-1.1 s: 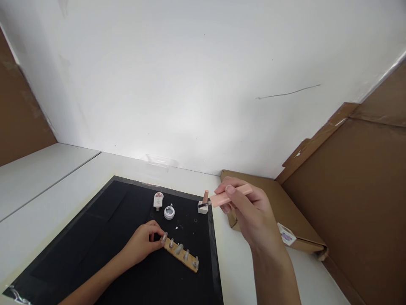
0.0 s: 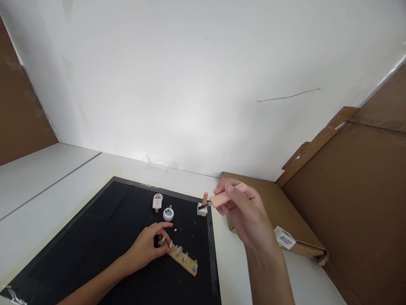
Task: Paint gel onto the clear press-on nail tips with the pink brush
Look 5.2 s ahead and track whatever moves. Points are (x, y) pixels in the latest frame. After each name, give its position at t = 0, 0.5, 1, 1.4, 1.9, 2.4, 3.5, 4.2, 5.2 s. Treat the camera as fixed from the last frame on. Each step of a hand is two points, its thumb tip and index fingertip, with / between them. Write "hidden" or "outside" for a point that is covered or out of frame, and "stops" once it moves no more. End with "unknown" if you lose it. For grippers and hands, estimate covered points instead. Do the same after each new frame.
pink gel brush: (225, 197) (224, 195) (223, 195) (223, 192) (220, 192) (218, 191) (236, 188) (219, 183) (211, 183)
clear nail tip on metal peg: (171, 245) (171, 245) (171, 242) (170, 239) (170, 238) (170, 237) (197, 201) (191, 190) (189, 190)
left hand: (166, 247)/(173, 226) (168, 247)/(173, 227) (169, 247)/(173, 225) (170, 245)/(172, 222) (170, 246)/(173, 223) (172, 239)/(172, 221) (195, 208)/(192, 202) (183, 194)/(196, 197) (186, 198)/(189, 196)
right hand: (222, 182)/(220, 200) (226, 178)/(217, 192) (225, 176)/(219, 189) (224, 174)/(220, 186) (220, 175)/(217, 186) (217, 176)/(215, 185) (240, 172)/(230, 182) (227, 171)/(214, 177) (218, 173)/(205, 178)

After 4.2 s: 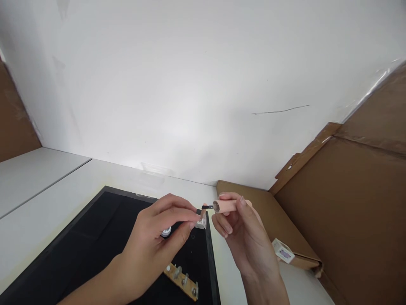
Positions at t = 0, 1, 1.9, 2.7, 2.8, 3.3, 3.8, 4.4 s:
pink gel brush: (228, 206) (219, 205) (216, 205) (209, 204) (208, 204) (207, 206) (211, 208) (214, 210)
clear nail tip on metal peg: (200, 216) (198, 218) (196, 209) (189, 206) (188, 205) (188, 205) (191, 207) (190, 213)
left hand: (188, 217)/(203, 223) (192, 222)/(198, 224) (187, 219)/(195, 226) (188, 216)/(191, 225) (188, 216)/(190, 226) (188, 216)/(189, 226) (189, 220)/(190, 231) (189, 222)/(190, 234)
right hand: (236, 193)/(220, 197) (227, 195)/(212, 199) (224, 195)/(207, 198) (211, 199)/(200, 193) (210, 200)/(199, 193) (211, 203)/(200, 195) (214, 209)/(207, 198) (217, 214)/(212, 201)

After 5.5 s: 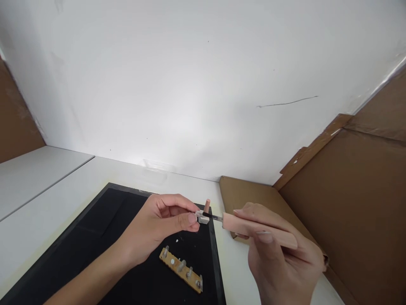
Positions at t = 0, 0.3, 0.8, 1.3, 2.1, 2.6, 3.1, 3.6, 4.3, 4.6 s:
pink gel brush: (254, 230) (244, 227) (250, 227) (256, 233) (250, 249) (252, 255) (251, 252) (255, 252) (247, 239) (247, 228)
clear nail tip on metal peg: (200, 215) (201, 216) (201, 217) (202, 218) (203, 220) (203, 220) (203, 221) (204, 222) (203, 230) (198, 217)
left hand: (202, 214)/(203, 213) (201, 217)/(202, 217) (201, 218)/(204, 216) (201, 217)/(203, 216) (203, 220)/(202, 219) (204, 220)/(202, 220) (203, 221)/(203, 221) (204, 223)/(204, 224) (202, 227)/(204, 223) (198, 213)/(198, 213)
right hand: (252, 225)/(237, 214) (237, 212)/(228, 216) (242, 212)/(234, 222) (246, 221)/(239, 227) (237, 236)/(231, 230) (238, 241)/(232, 234) (238, 239)/(231, 234) (243, 234)/(236, 241) (240, 220)/(232, 234) (241, 211)/(232, 222)

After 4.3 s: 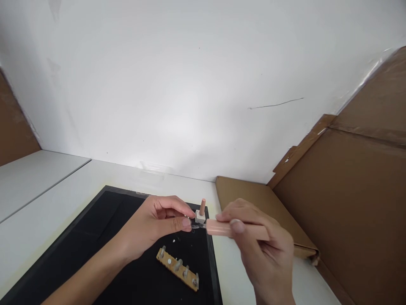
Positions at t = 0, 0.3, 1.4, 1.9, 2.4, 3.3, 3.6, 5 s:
pink gel brush: (233, 230) (234, 220) (189, 211) (188, 212) (187, 218) (205, 201) (212, 197) (211, 196)
clear nail tip on metal peg: (195, 225) (191, 213) (168, 207) (168, 207) (168, 204) (174, 199) (172, 225) (167, 258)
left hand: (194, 221)/(196, 218) (190, 209)/(191, 209) (168, 207)/(168, 211) (165, 205)/(163, 212) (165, 205)/(163, 211) (173, 198)/(173, 202) (175, 231)/(174, 233) (163, 259)/(166, 262)
right hand: (228, 212)/(220, 226) (228, 205)/(221, 215) (187, 212)/(174, 208) (187, 213)/(174, 214) (187, 217)/(174, 220) (200, 198)/(195, 202) (207, 193)/(203, 200) (207, 193)/(203, 201)

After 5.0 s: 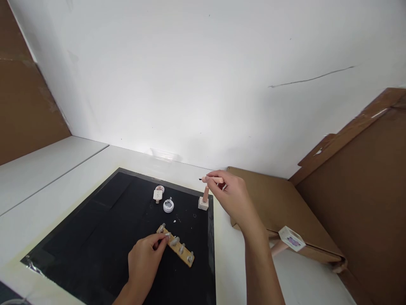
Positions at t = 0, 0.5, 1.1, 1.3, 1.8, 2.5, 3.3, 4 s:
pink gel brush: (212, 180) (210, 180) (209, 180) (208, 180) (206, 180) (212, 180) (211, 181) (220, 182)
large clear nail tip on metal peg: (175, 241) (175, 241) (175, 241) (174, 241) (175, 241) (172, 241) (171, 244) (165, 191)
left hand: (164, 235)/(167, 238) (165, 242)/(169, 240) (171, 243)/(176, 243) (170, 242)/(175, 249) (169, 242)/(177, 251) (166, 241)/(173, 245) (170, 246)/(173, 254) (173, 193)/(177, 194)
right hand: (208, 176)/(204, 185) (207, 178)/(202, 186) (205, 177)/(200, 184) (204, 177)/(200, 185) (201, 178)/(198, 186) (207, 177)/(203, 182) (206, 177)/(203, 184) (216, 175)/(207, 176)

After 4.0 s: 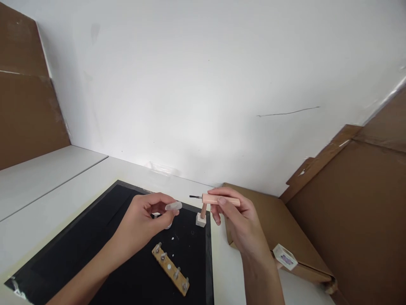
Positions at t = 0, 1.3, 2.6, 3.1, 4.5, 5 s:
pink gel brush: (218, 200) (205, 192) (200, 196) (202, 198) (204, 198) (232, 201)
large clear nail tip on metal peg: (173, 207) (183, 188) (185, 191) (183, 189) (182, 190) (186, 196)
left hand: (177, 209)/(179, 209) (181, 194)/(184, 193) (183, 198)/(185, 197) (183, 196)/(184, 196) (183, 194)/(184, 199) (181, 190)/(181, 204)
right hand: (215, 193)/(206, 194) (207, 193)/(205, 188) (198, 200)/(199, 193) (203, 202)/(197, 198) (211, 206)/(194, 197) (226, 202)/(223, 197)

